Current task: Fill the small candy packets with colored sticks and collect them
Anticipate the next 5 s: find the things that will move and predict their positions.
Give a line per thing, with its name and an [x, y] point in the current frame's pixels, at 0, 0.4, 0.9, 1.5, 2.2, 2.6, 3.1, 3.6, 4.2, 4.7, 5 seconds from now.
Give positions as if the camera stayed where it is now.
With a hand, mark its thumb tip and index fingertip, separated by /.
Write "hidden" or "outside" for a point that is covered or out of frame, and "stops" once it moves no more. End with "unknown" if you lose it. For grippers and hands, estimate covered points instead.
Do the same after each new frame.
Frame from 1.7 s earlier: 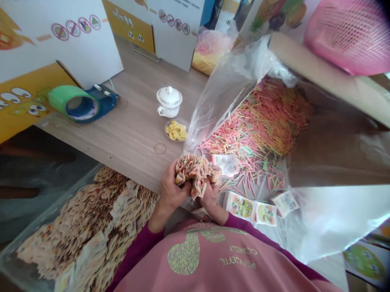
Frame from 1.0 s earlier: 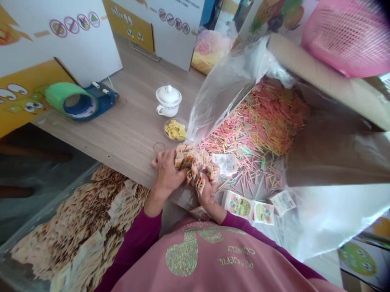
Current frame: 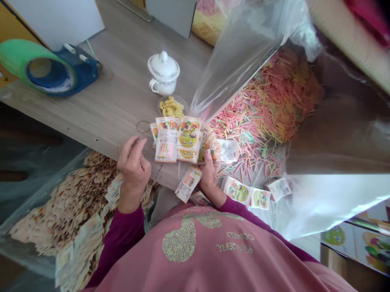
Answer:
small printed candy packet: hidden hidden [146, 166] [147, 144] stops
small printed candy packet: [188, 184] [188, 184] [188, 184] [185, 179] [140, 154] [137, 153] stops
small printed candy packet: [200, 199] [200, 199] [200, 199] [200, 199] [200, 199] [200, 199] [199, 206] [178, 195] [192, 170] [185, 172] [185, 170]
small printed candy packet: hidden hidden hidden hidden hidden hidden hidden [178, 200] [184, 181] [181, 185] [181, 185]
left hand: [140, 151]/[147, 139] [176, 199]/[181, 184] [126, 167]/[136, 163] [171, 171]/[164, 169] [139, 145]/[138, 139] [183, 201]/[186, 188] [197, 207]/[197, 200] [169, 196]/[170, 194] [177, 166]/[185, 164] [172, 174]/[173, 162] [173, 183]/[171, 177]
right hand: [207, 150]/[208, 142] [206, 151]/[208, 143] [206, 152]/[207, 144] [206, 151]/[207, 144] [205, 152]/[207, 144] [207, 151]/[208, 143] [207, 150]/[207, 142] [206, 149]/[204, 140] [206, 145]/[206, 141] [193, 152]/[199, 142] [195, 153]/[204, 142]

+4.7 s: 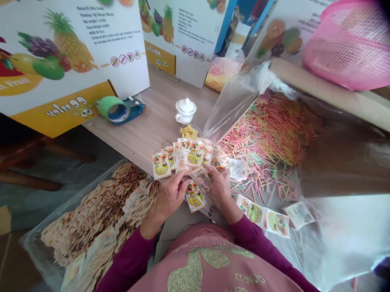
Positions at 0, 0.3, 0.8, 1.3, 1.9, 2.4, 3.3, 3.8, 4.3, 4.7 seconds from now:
large bundle of candy packets: [219, 161] [220, 162] [221, 163] [220, 162] [220, 163] [220, 163] [220, 164] [220, 162] [216, 157] [209, 163]
small printed candy packet: [200, 178] [200, 178] [203, 181] [209, 183] [186, 186] [181, 195] [201, 195] hidden hidden hidden
small printed candy packet: [194, 195] [194, 195] [194, 195] [194, 195] [194, 195] [194, 195] [207, 202] [215, 153] hidden hidden
left hand: [189, 183]/[190, 172] [189, 191]/[187, 185] [193, 186]/[187, 182] [207, 181]/[204, 181] [193, 190]/[186, 188] [192, 194]/[182, 184] [194, 193]/[203, 178] [217, 153]/[220, 133] [216, 165]/[210, 140] [190, 164]/[186, 148]

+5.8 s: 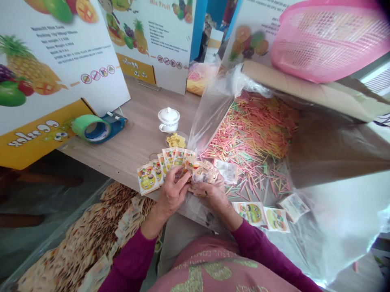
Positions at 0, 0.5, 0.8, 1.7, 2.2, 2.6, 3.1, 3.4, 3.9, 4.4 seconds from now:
large bundle of candy packets: [203, 174] [199, 181] [203, 190] [210, 195] [211, 192] [212, 193] [211, 199] [221, 202] [86, 274] [112, 265]
left hand: [187, 182]/[191, 170] [186, 188]/[174, 162] [195, 198]/[186, 156] [207, 201]/[205, 182] [210, 204]/[204, 175] [213, 206]/[206, 175] [213, 207]/[208, 179] [219, 209]/[213, 201] [87, 290]/[91, 257] [101, 280]/[105, 262]
right hand: [193, 183]/[200, 169] [191, 195]/[200, 180] [197, 206]/[204, 189] [207, 203]/[212, 187] [213, 201]/[216, 174] [214, 199]/[214, 180] [221, 201]/[207, 184] [230, 201]/[217, 194] [104, 260]/[95, 263] [125, 268]/[114, 255]

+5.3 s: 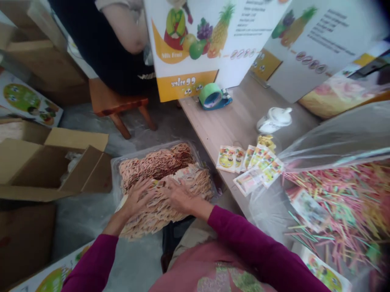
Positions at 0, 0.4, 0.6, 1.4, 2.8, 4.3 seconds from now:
small bunch of candy packets: [261, 165] [261, 165] [261, 165] [262, 159] [257, 163] [269, 172]
small printed candy packet: [227, 158] [227, 158] [227, 158] [227, 146] hidden hidden
right hand: [167, 199]/[160, 189] [225, 196]/[220, 196] [265, 186]/[261, 185] [266, 171]/[274, 177] [263, 173]/[276, 160] [266, 188]/[275, 163]

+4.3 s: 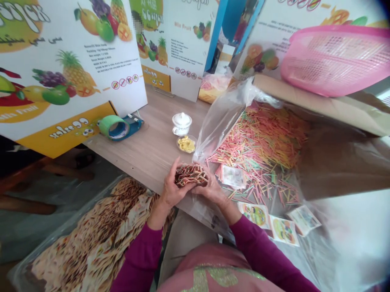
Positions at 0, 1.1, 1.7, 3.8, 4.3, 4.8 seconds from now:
small bunch of candy packets: [191, 174] [196, 183] [197, 185] [99, 253] hidden hidden
small printed candy packet: hidden hidden hidden hidden outside [59, 283]
left hand: [194, 182]/[180, 157] [199, 195]/[195, 174] [194, 198]/[193, 163] [96, 255]/[97, 242] unknown
right hand: [190, 192]/[192, 165] [193, 189]/[193, 175] [188, 192]/[191, 175] [189, 196]/[188, 188] [188, 195]/[187, 190] [187, 196]/[186, 192]

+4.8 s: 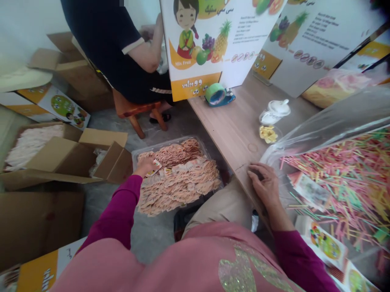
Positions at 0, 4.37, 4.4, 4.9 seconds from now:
left hand: [162, 165]/[157, 159] [307, 181]/[299, 186] [308, 181]/[299, 186] [306, 184]/[298, 188]
right hand: [249, 171]/[248, 168] [365, 194]/[354, 192] [365, 195]/[354, 192] [380, 229]/[367, 229]

